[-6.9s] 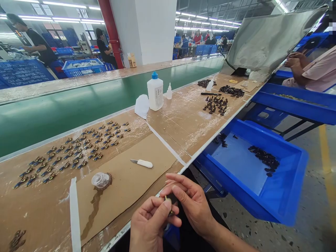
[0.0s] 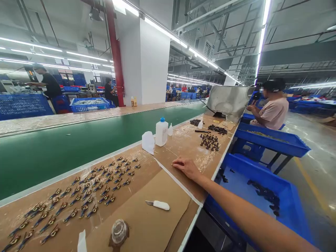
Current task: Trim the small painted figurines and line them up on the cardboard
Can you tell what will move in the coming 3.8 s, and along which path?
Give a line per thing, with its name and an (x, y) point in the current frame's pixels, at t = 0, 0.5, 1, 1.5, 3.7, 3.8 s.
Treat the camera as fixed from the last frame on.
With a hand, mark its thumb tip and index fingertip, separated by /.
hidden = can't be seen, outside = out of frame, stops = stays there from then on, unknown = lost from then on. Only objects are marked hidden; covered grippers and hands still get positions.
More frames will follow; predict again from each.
tiny yellowish figurine part: hidden hidden (178, 204) (170, 224) (138, 206) (135, 207)
right hand: (173, 163)/(173, 162) (171, 163)/(171, 163) (179, 200)/(179, 210) (172, 221)/(173, 235) (138, 204)/(141, 209) (135, 205)/(137, 210)

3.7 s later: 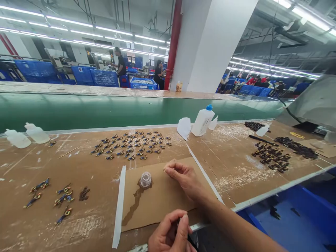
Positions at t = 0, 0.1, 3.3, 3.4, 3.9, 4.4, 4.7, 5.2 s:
tiny yellowish figurine part: (164, 170) (162, 169) (145, 177) (148, 178) (173, 196) (168, 205) stops
right hand: (165, 168)/(166, 173) (163, 168)/(163, 173) (148, 174)/(148, 179) (151, 176)/(151, 181) (174, 192)/(173, 197) (173, 201)/(168, 204) stops

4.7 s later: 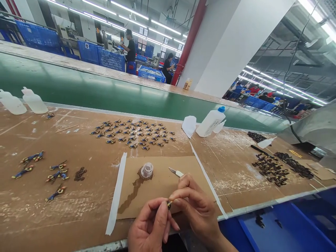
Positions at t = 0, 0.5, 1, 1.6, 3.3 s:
small dark painted figurine: (169, 206) (169, 207) (170, 207) (171, 209) (172, 214)
tiny yellowish figurine part: (170, 202) (170, 203) (171, 203) (170, 205) (172, 209)
left hand: (168, 202)/(167, 202) (168, 202)/(168, 203) (169, 203)/(169, 203) (170, 206)/(168, 204) (176, 212)/(164, 209)
right hand: (175, 198)/(170, 199) (176, 198)/(171, 202) (177, 199)/(171, 204) (175, 203)/(170, 206) (193, 217)/(184, 203)

